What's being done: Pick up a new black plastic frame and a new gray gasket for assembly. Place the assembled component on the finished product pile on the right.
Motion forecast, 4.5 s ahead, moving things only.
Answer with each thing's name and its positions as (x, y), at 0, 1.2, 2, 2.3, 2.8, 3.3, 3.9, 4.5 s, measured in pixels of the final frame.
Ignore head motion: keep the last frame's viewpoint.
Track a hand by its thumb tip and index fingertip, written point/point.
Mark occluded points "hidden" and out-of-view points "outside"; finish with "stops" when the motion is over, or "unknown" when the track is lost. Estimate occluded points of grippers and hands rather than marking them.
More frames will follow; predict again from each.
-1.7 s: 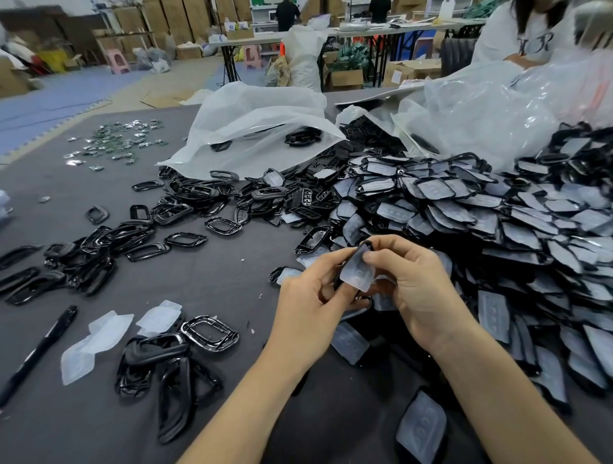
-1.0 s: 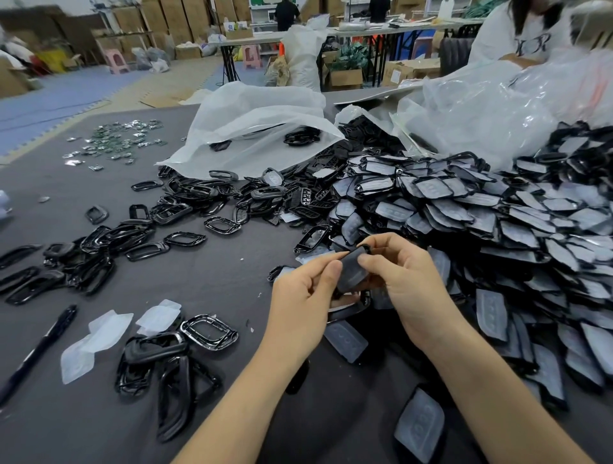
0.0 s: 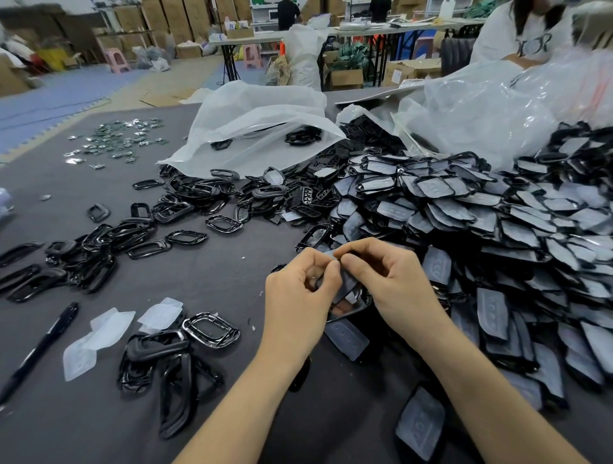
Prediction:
black key fob shell: (343, 279) (356, 255) (340, 249) (335, 249) hidden hidden hidden hidden
left hand: (336, 259)/(340, 269) (335, 255)/(357, 251) (315, 243)/(340, 241) (310, 244)/(333, 246) (251, 243)/(257, 242) (285, 278)/(287, 262) (299, 216)/(314, 205) (270, 194)/(270, 195)
right hand: (343, 256)/(334, 258) (372, 235)/(363, 248) (365, 246)/(366, 255) (353, 243)/(360, 253) (483, 188)/(493, 188) (431, 198)/(435, 201) (387, 242)/(389, 245) (380, 246)/(376, 250)

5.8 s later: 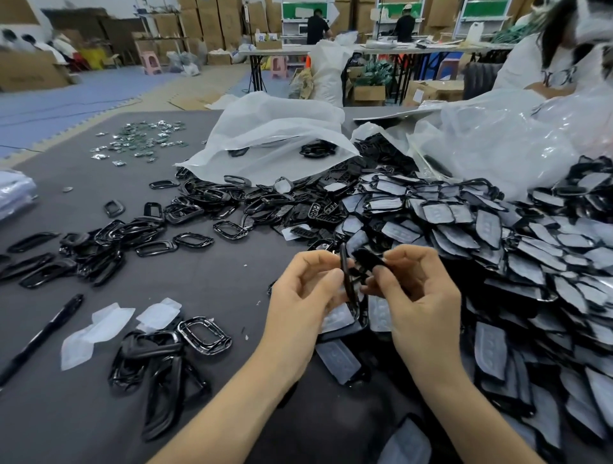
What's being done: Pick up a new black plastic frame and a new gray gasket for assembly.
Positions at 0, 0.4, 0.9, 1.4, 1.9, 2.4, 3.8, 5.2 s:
black plastic frame: (349, 280) (330, 278) (329, 268) (330, 274) (323, 269) (318, 267) (336, 303) (355, 293)
black button insert: (371, 261) (361, 267) (364, 274) (367, 276) (366, 270) (363, 274) (339, 301) (357, 293)
left hand: (344, 271)/(345, 263) (331, 270)/(327, 260) (335, 271)/(338, 256) (347, 278)/(350, 267) (351, 281)/(346, 266) (345, 279)/(342, 263) (334, 283)/(346, 240) (352, 293)/(369, 289)
right hand: (375, 266)/(382, 259) (368, 270)/(369, 264) (366, 278)/(369, 272) (371, 278)/(375, 275) (356, 277)/(380, 261) (366, 274)/(365, 265) (344, 293)/(363, 300) (374, 267)/(371, 270)

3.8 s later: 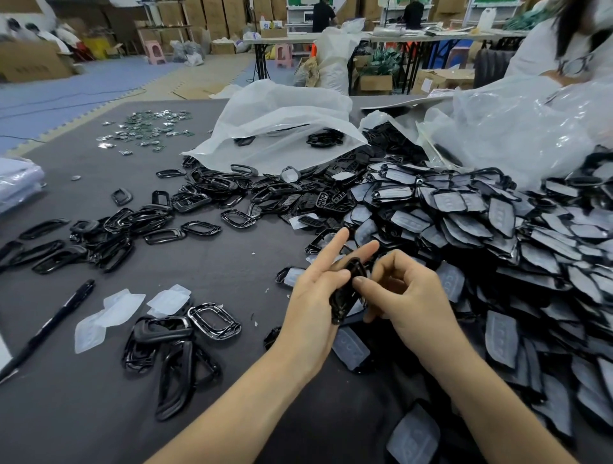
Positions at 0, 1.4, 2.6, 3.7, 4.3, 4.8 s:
black plastic frame: (346, 290) (365, 280) (234, 254) (299, 247) (352, 265) (343, 260)
black button insert: (349, 288) (367, 280) (234, 252) (299, 245) (353, 263) (344, 258)
translucent gray gasket: (303, 221) (303, 221) (303, 221) (344, 218) (408, 241) (408, 242)
left hand: (343, 270)/(356, 227) (361, 281)/(379, 276) (236, 259)/(218, 244) (298, 244)/(306, 232) (345, 267)/(360, 249) (341, 262)/(354, 247)
right hand: (353, 280)/(373, 287) (384, 255)/(381, 257) (319, 230)/(312, 226) (351, 220)/(358, 215) (402, 241)/(399, 239) (395, 245)/(395, 235)

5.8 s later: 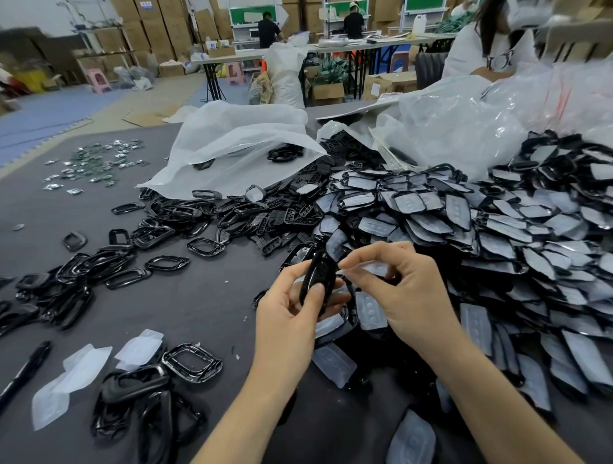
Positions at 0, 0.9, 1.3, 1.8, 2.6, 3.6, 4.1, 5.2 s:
black plastic frame: (319, 280) (325, 281) (328, 290) (342, 294) (343, 300) (355, 286) (337, 273) (343, 276)
translucent gray gasket: (369, 267) (334, 290) (337, 290) (342, 296) (344, 300) (355, 281) hidden hidden
left hand: (320, 282)/(328, 264) (340, 280)/(342, 267) (345, 285)/(348, 269) (348, 292)/(356, 269) (331, 291)/(352, 281) (355, 293)/(366, 269) (320, 276)/(333, 260) (314, 275)/(326, 279)
right hand: (342, 271)/(341, 263) (335, 273)/(336, 270) (339, 274)/(342, 272) (346, 280)/(347, 266) (343, 275)/(347, 276) (361, 262)/(367, 262) (351, 263)/(344, 264) (360, 263)/(380, 279)

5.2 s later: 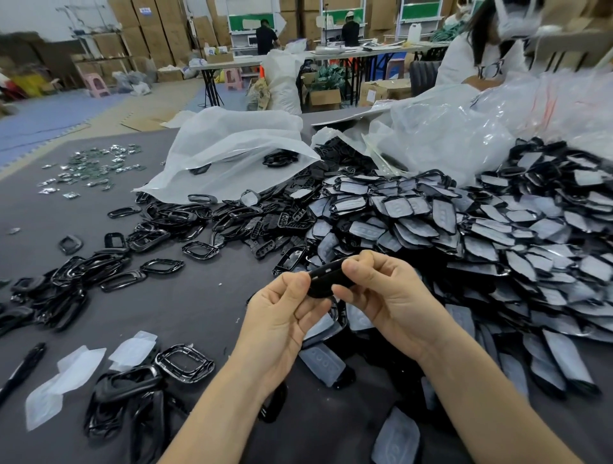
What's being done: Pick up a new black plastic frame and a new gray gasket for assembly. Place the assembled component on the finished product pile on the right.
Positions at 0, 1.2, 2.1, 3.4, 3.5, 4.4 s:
black plastic frame: (162, 267) (162, 267) hidden (294, 274) stops
black button insert: hidden hidden hidden (327, 259) (325, 257) (319, 271)
left hand: (303, 276)/(315, 280) (234, 297)/(235, 272) (241, 237)/(256, 233) (290, 274)/(290, 247) (289, 274)/(290, 246) (296, 276)/(287, 242)
right hand: (346, 265)/(365, 280) (301, 278)/(313, 293) (321, 278)/(331, 297) (339, 261)/(341, 252) (338, 263)/(340, 249) (329, 270)/(331, 259)

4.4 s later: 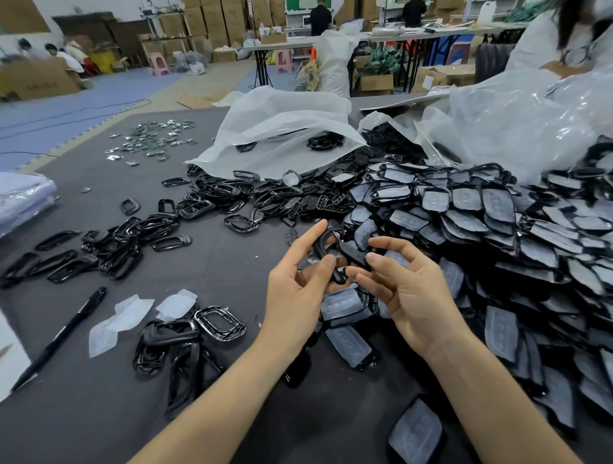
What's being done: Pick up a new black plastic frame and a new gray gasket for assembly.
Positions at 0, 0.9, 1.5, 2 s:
black plastic frame: (330, 255) (342, 257) stops
left hand: (331, 256)/(326, 221) (335, 259)/(335, 221) (338, 257)/(339, 220) (341, 262)/(343, 248)
right hand: (366, 254)/(369, 243) (366, 259)/(363, 248) (360, 254)/(354, 263) (357, 266)/(354, 260)

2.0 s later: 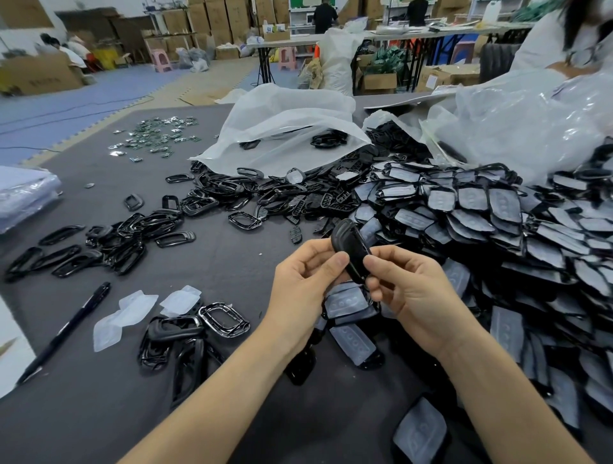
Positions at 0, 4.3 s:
black plastic frame: (351, 251) (294, 247)
black button insert: (353, 250) (295, 246)
left hand: (347, 260)/(349, 247) (287, 241)/(292, 244)
right hand: (364, 264)/(360, 259) (194, 299)/(184, 279)

